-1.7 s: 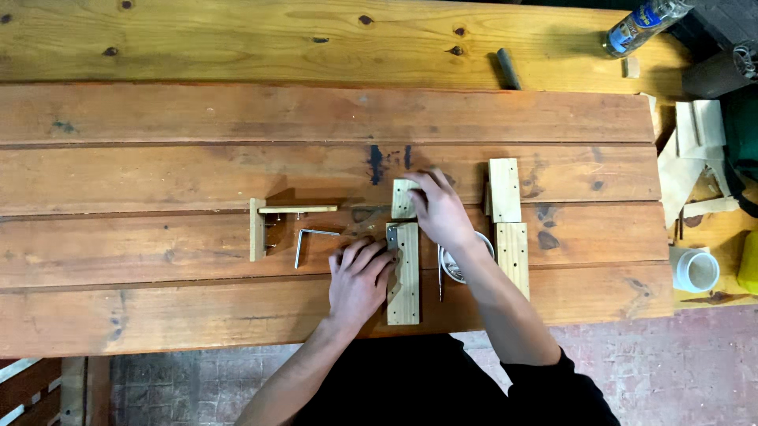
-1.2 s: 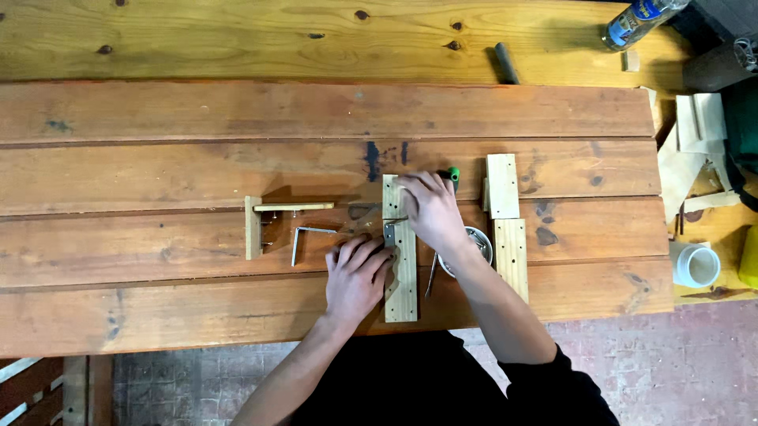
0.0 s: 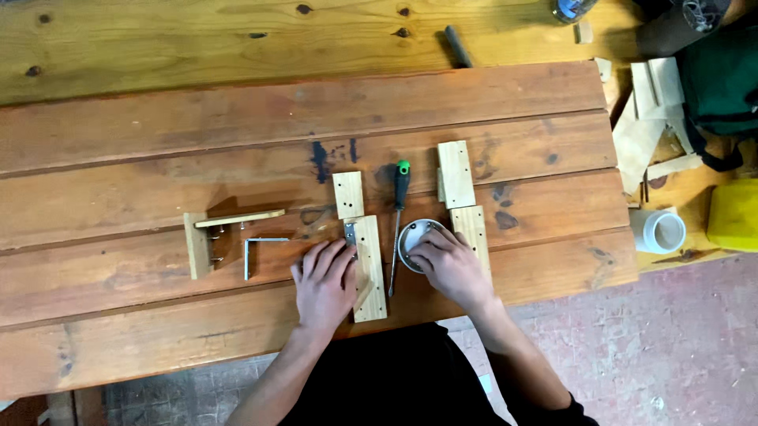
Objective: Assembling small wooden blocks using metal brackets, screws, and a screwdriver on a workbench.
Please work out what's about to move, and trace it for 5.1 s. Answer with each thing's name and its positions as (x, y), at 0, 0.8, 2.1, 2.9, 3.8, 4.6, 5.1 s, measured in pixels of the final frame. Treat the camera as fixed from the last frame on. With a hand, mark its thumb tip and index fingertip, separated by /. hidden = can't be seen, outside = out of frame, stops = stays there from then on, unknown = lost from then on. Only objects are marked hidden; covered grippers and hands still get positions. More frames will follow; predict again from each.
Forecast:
green and black screwdriver: (399, 207) (399, 207) (399, 207) (400, 218) (380, 275) (371, 279) (369, 280)
right hand: (409, 257)/(412, 255) (359, 255)/(358, 256) (388, 222)/(397, 222) (403, 230)/(402, 226) (369, 264)/(367, 262) (360, 270)/(365, 264) (365, 270)/(357, 267)

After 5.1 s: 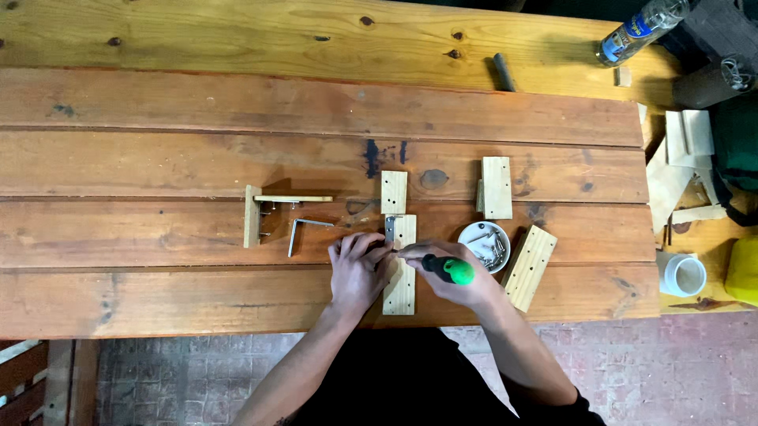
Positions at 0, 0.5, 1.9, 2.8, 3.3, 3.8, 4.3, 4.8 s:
green and black screwdriver: (431, 264) (434, 258) (417, 263) (422, 254) (450, 209) (424, 228) stops
right hand: (410, 262)/(403, 258) (407, 255)/(410, 259) (402, 265)/(396, 258) (396, 249)/(399, 252) (427, 253)/(440, 254) (420, 270)/(430, 266) (460, 278)/(464, 279) (518, 267)/(539, 252)

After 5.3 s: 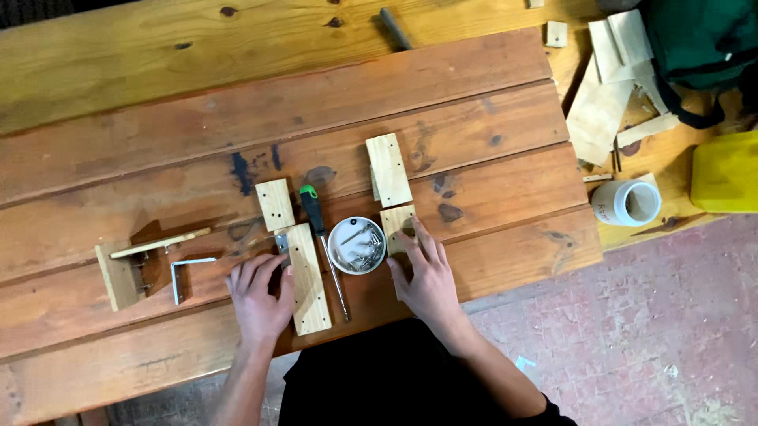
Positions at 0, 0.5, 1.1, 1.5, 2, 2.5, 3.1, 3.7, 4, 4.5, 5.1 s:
green and black screwdriver: (319, 232) (319, 232) (319, 232) (319, 232) (315, 228) (314, 216) (306, 245) (299, 236) (300, 245) (309, 247) (297, 243)
long drilled wooden block: (404, 246) (395, 247) (367, 257) stops
left hand: (289, 268)/(285, 258) (290, 273)/(287, 261) (277, 270)/(279, 262) (275, 258)/(277, 250) (283, 249)/(279, 246) (281, 248)/(277, 246) (281, 248)/(277, 245) (282, 251)/(280, 246) stops
right hand: (389, 259)/(397, 233) (366, 260)/(357, 262) (301, 250)/(304, 245) (291, 242)/(296, 241) (304, 236)/(324, 233) (298, 217)/(318, 219) (309, 260)/(305, 231) (289, 243)/(279, 246) (280, 255)/(282, 250) (283, 252)/(292, 244) (281, 251)/(287, 246)

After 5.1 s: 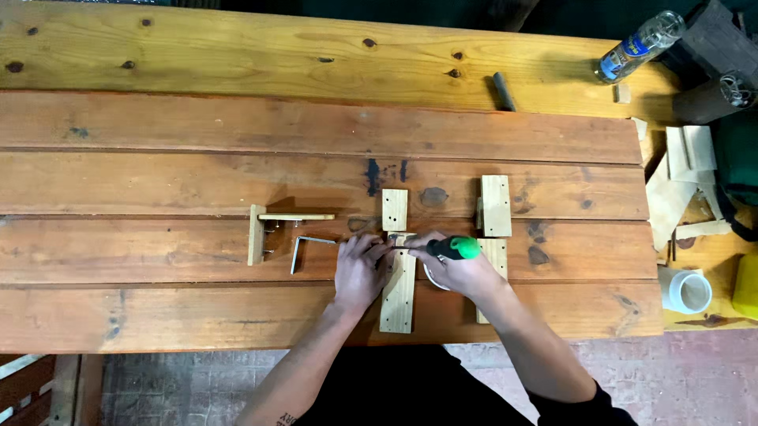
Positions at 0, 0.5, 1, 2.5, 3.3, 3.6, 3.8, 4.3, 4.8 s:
short wooden block: (394, 209) (394, 209) (394, 209) (394, 209) (394, 209) (394, 209) (392, 209) (380, 237) (377, 259)
long drilled wooden block: (398, 283) (398, 284) (398, 282) (373, 274) (380, 270) (412, 232) (432, 218) (433, 219) (415, 220)
metal angle bracket: (392, 243) (392, 243) (391, 242) (390, 244) (437, 289) (433, 269) (434, 262) (426, 265) (405, 258)
green and black screwdriver: (434, 247) (422, 240) (428, 237) (407, 231) stops
left hand: (392, 251)/(394, 248) (394, 252)/(392, 249) (392, 249)/(390, 249) (384, 287)/(380, 252) (390, 291)/(408, 276) (380, 279)/(401, 263) (380, 247)/(393, 229) (382, 267)/(386, 242) (376, 286)/(369, 262)
right hand: (411, 252)/(415, 249) (402, 246)/(407, 242) (409, 248)/(409, 240) (414, 271)/(424, 261) (418, 274)/(410, 270) (433, 257)/(429, 249) (436, 251)/(437, 241) (431, 250)/(435, 240) (412, 243)/(416, 229)

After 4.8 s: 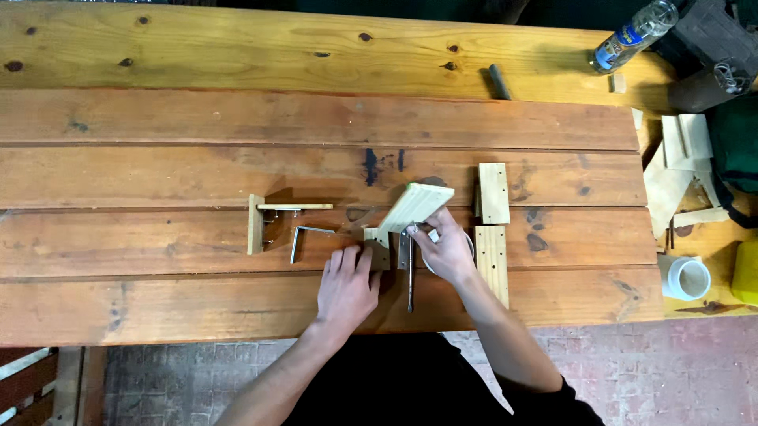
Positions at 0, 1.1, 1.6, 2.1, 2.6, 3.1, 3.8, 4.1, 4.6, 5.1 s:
long drilled wooden block: (415, 207) (392, 226) (390, 224) (399, 227) (396, 232) (395, 229) (391, 229) (390, 230) (390, 229) (382, 233)
left hand: (376, 275)/(369, 250) (384, 272)/(380, 252) (385, 270)/(378, 253) (389, 269)/(378, 250) (387, 272)/(378, 253) (394, 273)/(378, 260) (399, 271)/(376, 262) (399, 272)/(376, 263) (402, 271)/(387, 251) (394, 263)/(391, 255)
right hand: (411, 230)/(415, 217) (400, 232)/(401, 221) (399, 232)/(401, 219) (403, 232)/(407, 221) (403, 234)/(406, 224) (399, 230)/(404, 223) (398, 234)/(409, 228) (399, 235)/(410, 229) (400, 235)/(410, 228) (440, 236)/(436, 227)

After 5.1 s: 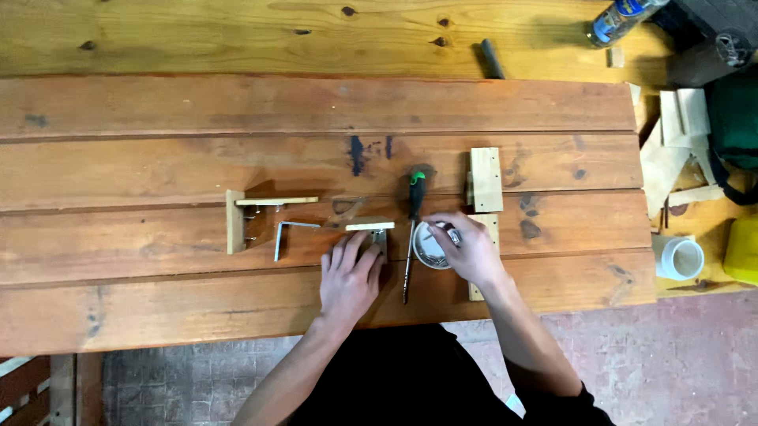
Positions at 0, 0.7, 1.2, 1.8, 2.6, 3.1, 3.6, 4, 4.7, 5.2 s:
long drilled wooden block: (370, 226) (351, 231) (358, 231) (374, 225) (374, 224) stops
green and black screwdriver: (413, 217) (413, 217) (413, 217) (413, 217) (410, 222) (465, 259) (449, 270) (445, 268) (440, 260) (426, 265)
right hand: (429, 228)/(425, 218) (452, 248)/(448, 245) (413, 255)/(410, 249) (390, 248)/(391, 248) (405, 270)/(406, 278) (409, 256)/(415, 253) (401, 260)/(407, 257) (396, 258)/(402, 256) (401, 257)/(402, 252) (393, 258)/(399, 258)

